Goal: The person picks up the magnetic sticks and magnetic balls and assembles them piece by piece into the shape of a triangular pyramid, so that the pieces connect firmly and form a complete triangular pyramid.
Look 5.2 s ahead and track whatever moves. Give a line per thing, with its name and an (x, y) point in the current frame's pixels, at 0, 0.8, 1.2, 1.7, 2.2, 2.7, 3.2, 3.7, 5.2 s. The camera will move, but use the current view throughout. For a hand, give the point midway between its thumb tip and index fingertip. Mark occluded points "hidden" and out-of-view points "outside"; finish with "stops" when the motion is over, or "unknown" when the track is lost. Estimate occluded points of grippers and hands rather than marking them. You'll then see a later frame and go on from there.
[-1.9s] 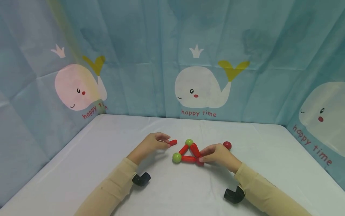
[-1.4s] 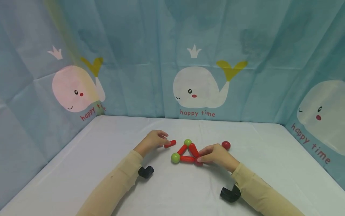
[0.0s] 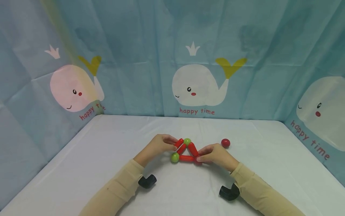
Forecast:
red magnetic stick: (178, 144) (182, 147) (182, 147) (182, 148) (180, 147) (180, 146) (180, 141) (182, 137) (185, 139)
green magnetic stick: hidden hidden hidden hidden hidden (208, 151) (208, 151) (208, 151) (193, 145)
left hand: (174, 146) (177, 150) (177, 150) (177, 151) (168, 155) (168, 153) (166, 149) (173, 153) (172, 153)
right hand: (194, 158) (194, 158) (193, 155) (193, 156) (195, 157) (190, 142) (191, 145) (196, 146) (188, 142)

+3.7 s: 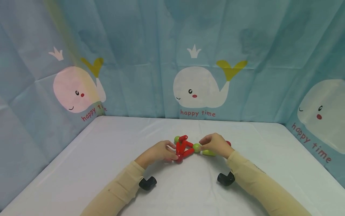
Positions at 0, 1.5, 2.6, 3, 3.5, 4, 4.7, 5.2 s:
green magnetic stick: (209, 153) (194, 146) (192, 148) stops
left hand: (174, 155) (173, 155) (178, 147) stops
right hand: (196, 148) (189, 144) (186, 142) stops

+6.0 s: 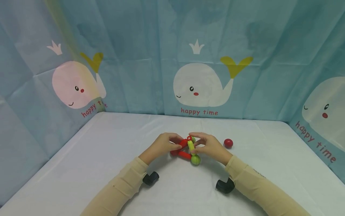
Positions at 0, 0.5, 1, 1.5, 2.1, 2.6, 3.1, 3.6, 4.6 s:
left hand: (179, 145) (179, 145) (179, 144) (175, 146) (178, 147) (179, 147) (181, 141) (180, 143) (177, 153)
right hand: (187, 143) (187, 143) (187, 144) (204, 135) (189, 151) (189, 151) (187, 144) (189, 143) (223, 142)

